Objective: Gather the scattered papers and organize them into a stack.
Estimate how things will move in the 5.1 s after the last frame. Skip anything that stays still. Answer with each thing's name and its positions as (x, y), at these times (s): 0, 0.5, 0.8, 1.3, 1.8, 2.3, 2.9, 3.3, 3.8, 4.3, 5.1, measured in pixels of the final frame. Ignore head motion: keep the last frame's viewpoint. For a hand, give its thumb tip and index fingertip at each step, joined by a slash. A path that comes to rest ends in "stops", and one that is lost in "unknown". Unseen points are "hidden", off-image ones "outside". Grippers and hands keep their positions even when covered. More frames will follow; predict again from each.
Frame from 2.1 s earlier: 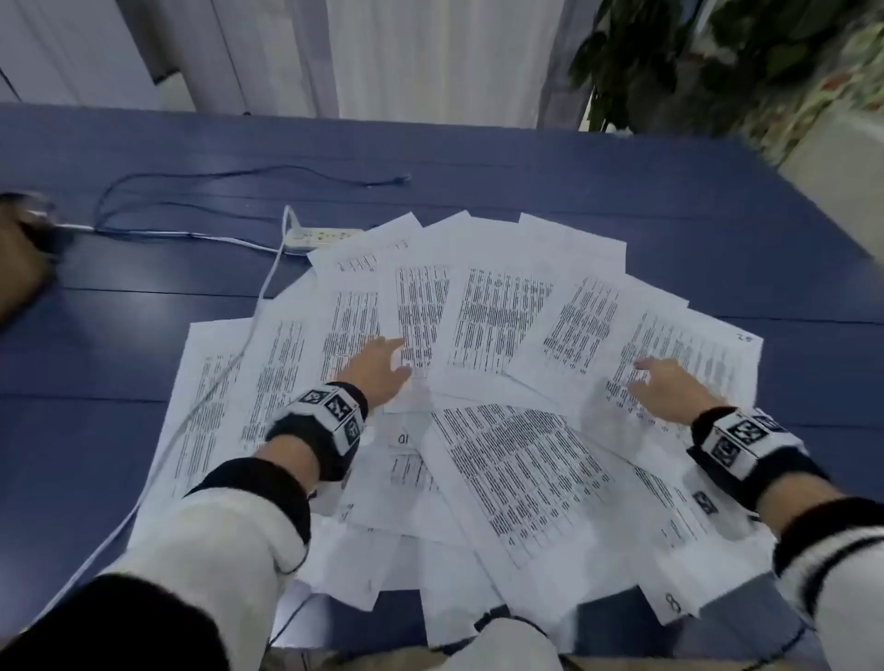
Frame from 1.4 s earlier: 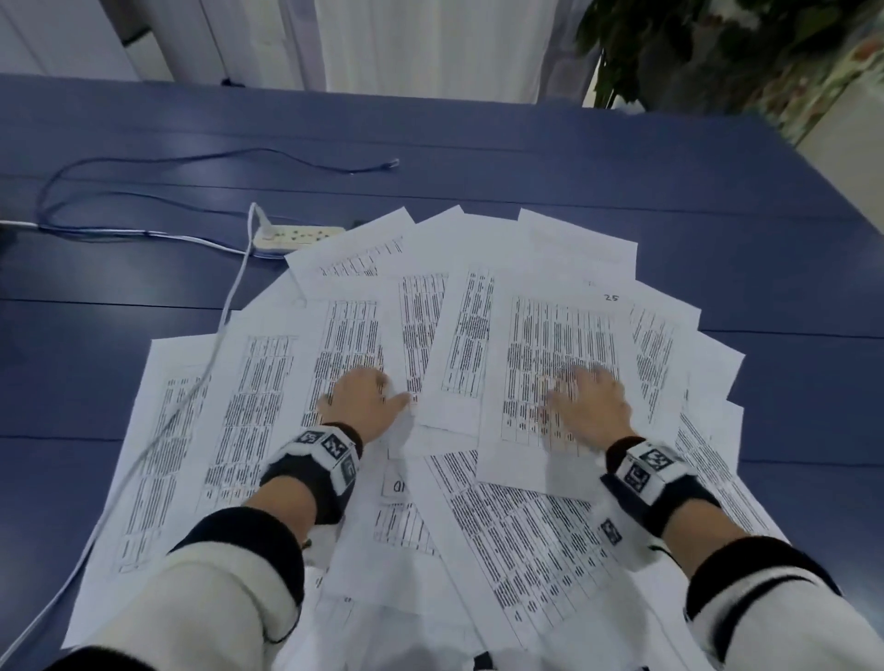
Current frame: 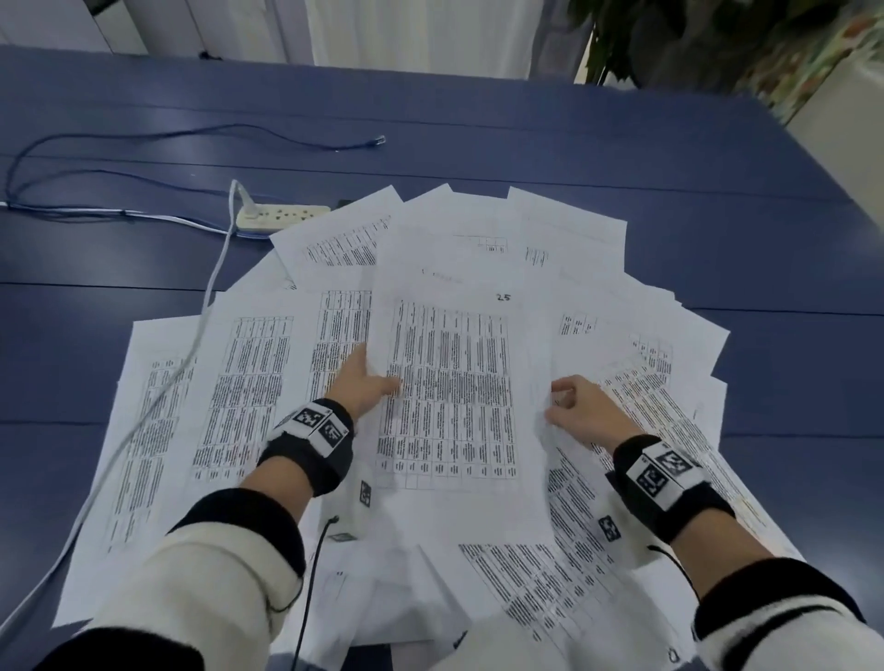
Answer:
stack of printed papers marked 25: (453, 390) (406, 398) (453, 408) (403, 406) (429, 420) (464, 424) (487, 414) (477, 416) (451, 403) (410, 408) (438, 423)
printed sheet with dense table: (559, 540) (561, 431) hidden hidden hidden hidden hidden hidden hidden hidden hidden
printed sheet with table: (245, 394) (245, 394) (245, 394) (245, 394) (245, 394) (245, 394) (253, 401) (328, 391) hidden hidden hidden
printed sheet with wide table: (145, 450) (145, 450) (145, 450) (145, 450) (145, 450) (145, 450) (145, 450) (145, 450) (182, 445) (191, 447) (191, 447)
left hand: (406, 380)/(371, 344) (360, 389)/(317, 364) (414, 385)/(372, 367) (363, 392)/(325, 368) (386, 400)/(339, 383) (415, 393)/(391, 372) (330, 394)/(257, 363) (377, 383)/(337, 361) (354, 377)/(319, 368) (356, 396)/(341, 374) (394, 404)/(374, 378)
right hand: (545, 413)/(548, 390) (587, 394)/(595, 389) (544, 370)/(531, 389) (590, 409)/(645, 385) (589, 382)/(621, 370) (554, 340)/(548, 368) (549, 383)/(553, 363) (536, 381)/(540, 363) (527, 376)/(543, 364) (499, 371)/(497, 359) (530, 361)/(563, 366)

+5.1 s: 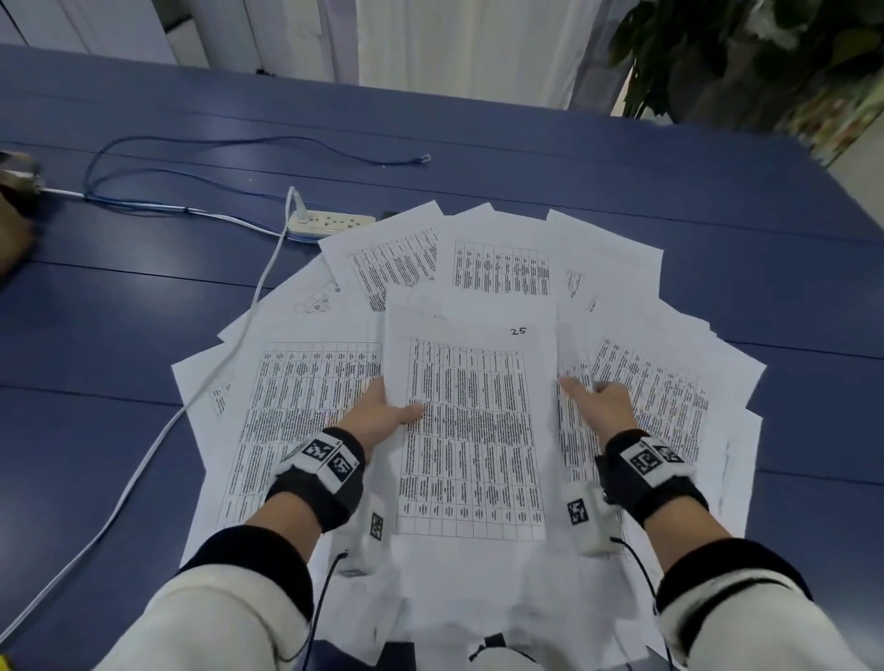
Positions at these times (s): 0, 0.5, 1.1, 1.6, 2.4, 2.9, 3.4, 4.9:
stack of printed papers marked 25: (467, 432) (471, 425) (472, 411) (468, 413) (408, 419) (404, 390) (435, 351) (419, 349)
left hand: (427, 408)/(408, 383) (421, 397)/(415, 390) (422, 386)/(409, 365) (310, 399)/(245, 377) (343, 347)/(329, 356) (353, 364)/(341, 348) (368, 361)/(363, 346) (364, 362)/(362, 331)
right hand: (561, 379)/(593, 387) (575, 397)/(569, 400) (540, 373)/(565, 367) (525, 389)/(531, 377) (479, 396)/(497, 382) (460, 375)/(474, 370) (511, 341)/(514, 327) (497, 377)/(496, 368)

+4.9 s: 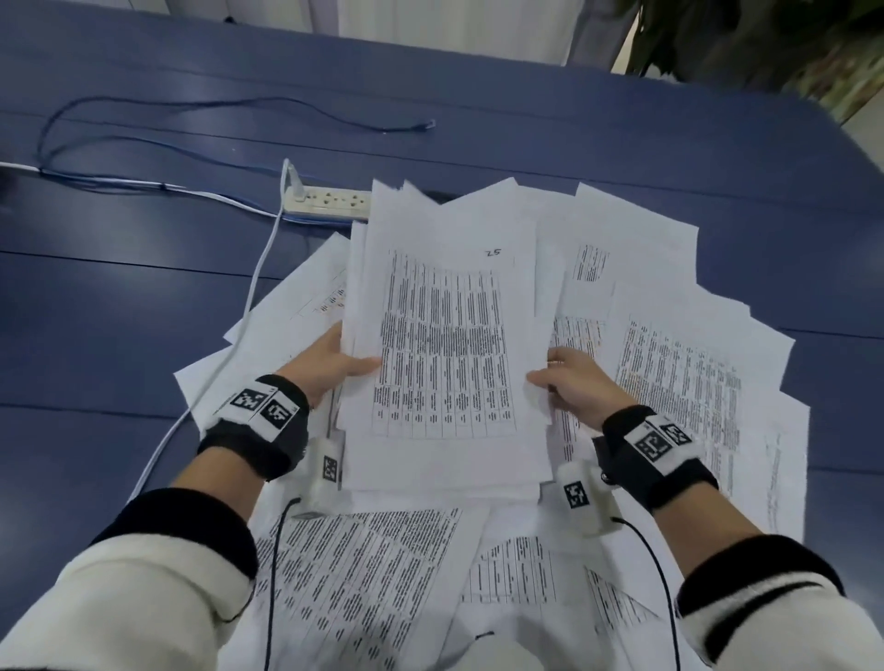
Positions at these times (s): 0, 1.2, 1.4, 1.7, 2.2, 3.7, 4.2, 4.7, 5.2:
stack of printed papers marked 25: (442, 346) (461, 348) (473, 347) (472, 367) (454, 374) (487, 398) (477, 356) (529, 380) (548, 389)
printed sheet with corner number: (359, 567) (382, 529) (372, 510) (342, 421) hidden hidden hidden hidden hidden
left hand: (383, 363)/(377, 326) (354, 417)/(356, 403) (346, 388)/(344, 375) (338, 363)/(326, 350) (404, 336)/(385, 340) (424, 416)/(406, 391) (418, 395)/(396, 380) (466, 387)/(441, 366) (494, 391)/(448, 375)
right hand: (528, 375)/(525, 364) (538, 383)/(544, 375) (548, 382)/(548, 375) (554, 393)/(551, 379) (515, 389)/(525, 368) (651, 419)/(718, 393) (657, 414)/(735, 393) (641, 396)/(636, 399) (643, 393)/(646, 396)

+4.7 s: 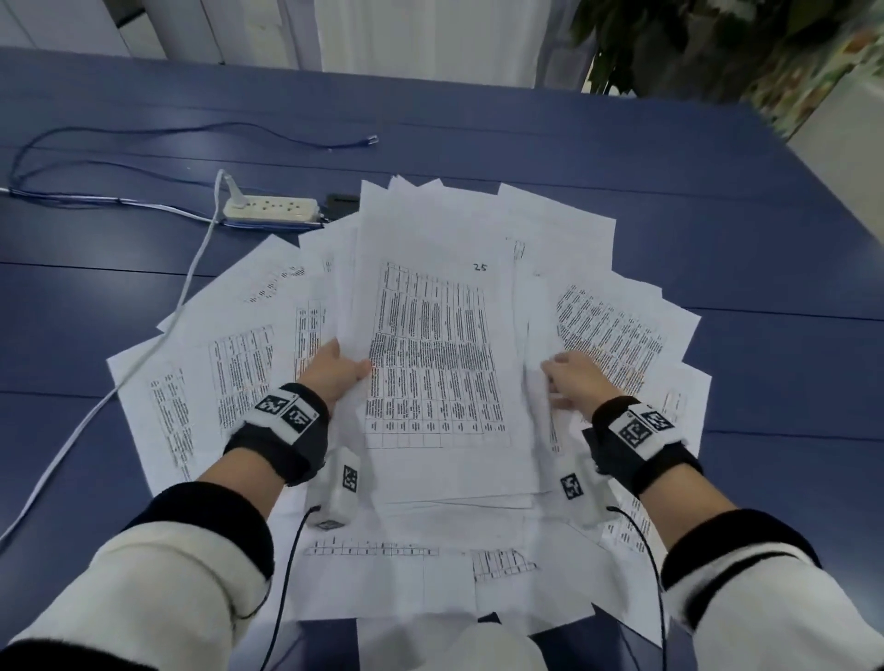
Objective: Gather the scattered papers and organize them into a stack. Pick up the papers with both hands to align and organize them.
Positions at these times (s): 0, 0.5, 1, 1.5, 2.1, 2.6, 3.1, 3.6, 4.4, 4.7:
stack of printed papers marked 25: (435, 357) (455, 365) (470, 367) (442, 362) (394, 376) (372, 341) (391, 167) (376, 229) (361, 212) (361, 214)
left hand: (372, 363)/(355, 348) (398, 365)/(363, 355) (424, 366)/(380, 326) (368, 362)/(355, 340) (317, 354)/(290, 347) (306, 349)/(301, 314) (296, 200)/(275, 156) (277, 131)/(190, 64) (196, 15)/outside (199, 7)/outside
right hand: (542, 368)/(539, 372) (546, 366)/(553, 371) (512, 380)/(544, 358) (502, 368)/(509, 350) (458, 370)/(475, 352) (420, 342)/(470, 334) (478, 207)/(498, 221) (472, 185)/(492, 164) (446, 193)/(475, 171) (451, 149)/(485, 115)

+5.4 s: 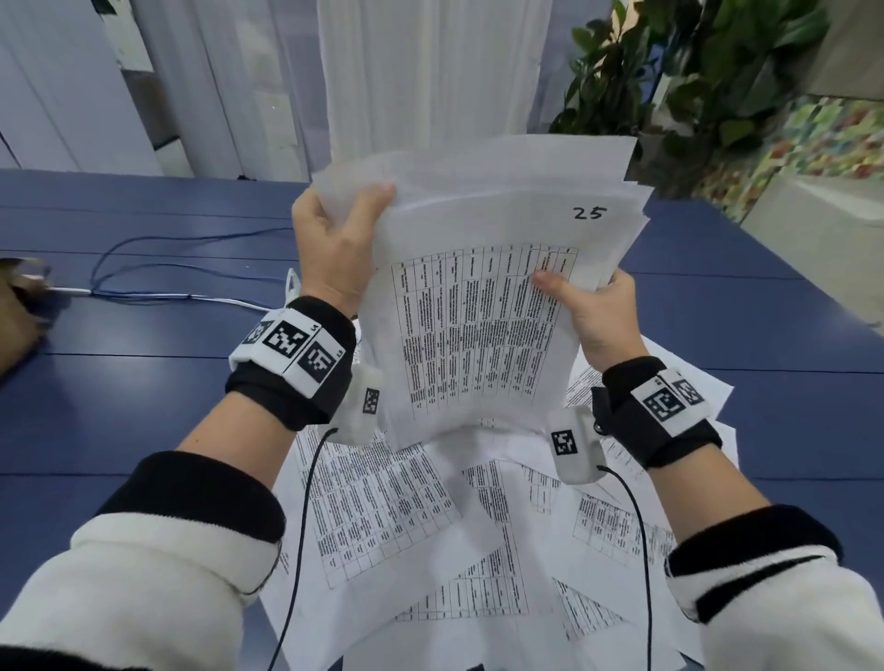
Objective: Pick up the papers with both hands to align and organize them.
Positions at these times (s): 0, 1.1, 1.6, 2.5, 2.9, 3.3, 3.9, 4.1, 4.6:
stack of printed papers marked 25: (481, 302) (480, 286) (459, 302) (464, 310) (453, 311) (464, 297) (459, 311) (462, 298) (458, 388)
left hand: (397, 184)/(388, 185) (426, 258)/(407, 245) (422, 248)/(384, 218) (424, 288)/(407, 267) (409, 306)/(376, 280) (407, 296)/(388, 280) (418, 355)/(411, 349) (410, 344)/(402, 345) (417, 402)/(407, 397)
right hand: (531, 278)/(546, 260) (538, 259)/(559, 239) (554, 180)/(557, 184) (505, 305)/(514, 283) (495, 327)/(503, 305) (509, 310)/(520, 293) (488, 348)/(503, 335) (494, 343)/(506, 329) (516, 406)/(517, 395)

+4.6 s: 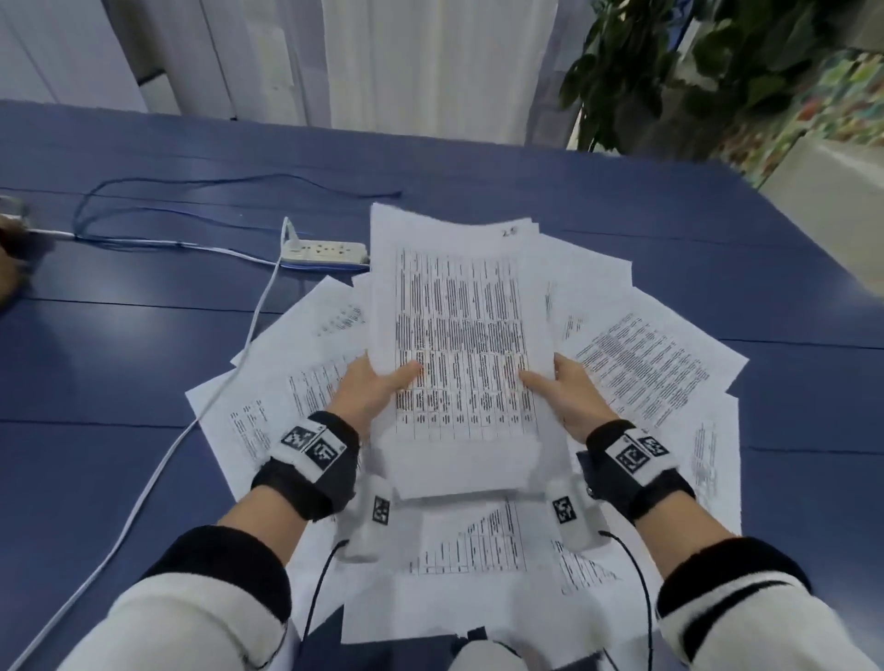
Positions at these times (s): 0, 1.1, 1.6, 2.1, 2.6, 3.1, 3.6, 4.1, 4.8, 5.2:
stack of printed papers marked 25: (460, 349) (421, 360) (466, 368) (433, 383) (441, 385) (459, 384) (480, 381) (472, 390) (449, 378) (430, 354)
left hand: (418, 362)/(407, 356) (368, 389)/(370, 390) (413, 386)/(410, 384) (390, 412)/(365, 407) (396, 392)/(382, 392) (415, 383)/(404, 386) (401, 390)/(421, 390) (427, 412)/(427, 403) (410, 391)/(391, 365) (391, 371)/(381, 344)
right hand: (520, 369)/(521, 357) (587, 396)/(646, 391) (568, 401)/(578, 382) (567, 402)/(581, 384) (563, 403)/(545, 401) (529, 405)/(523, 400) (540, 385)/(542, 372) (544, 397)/(539, 386) (568, 372)/(593, 367) (551, 379)/(581, 352)

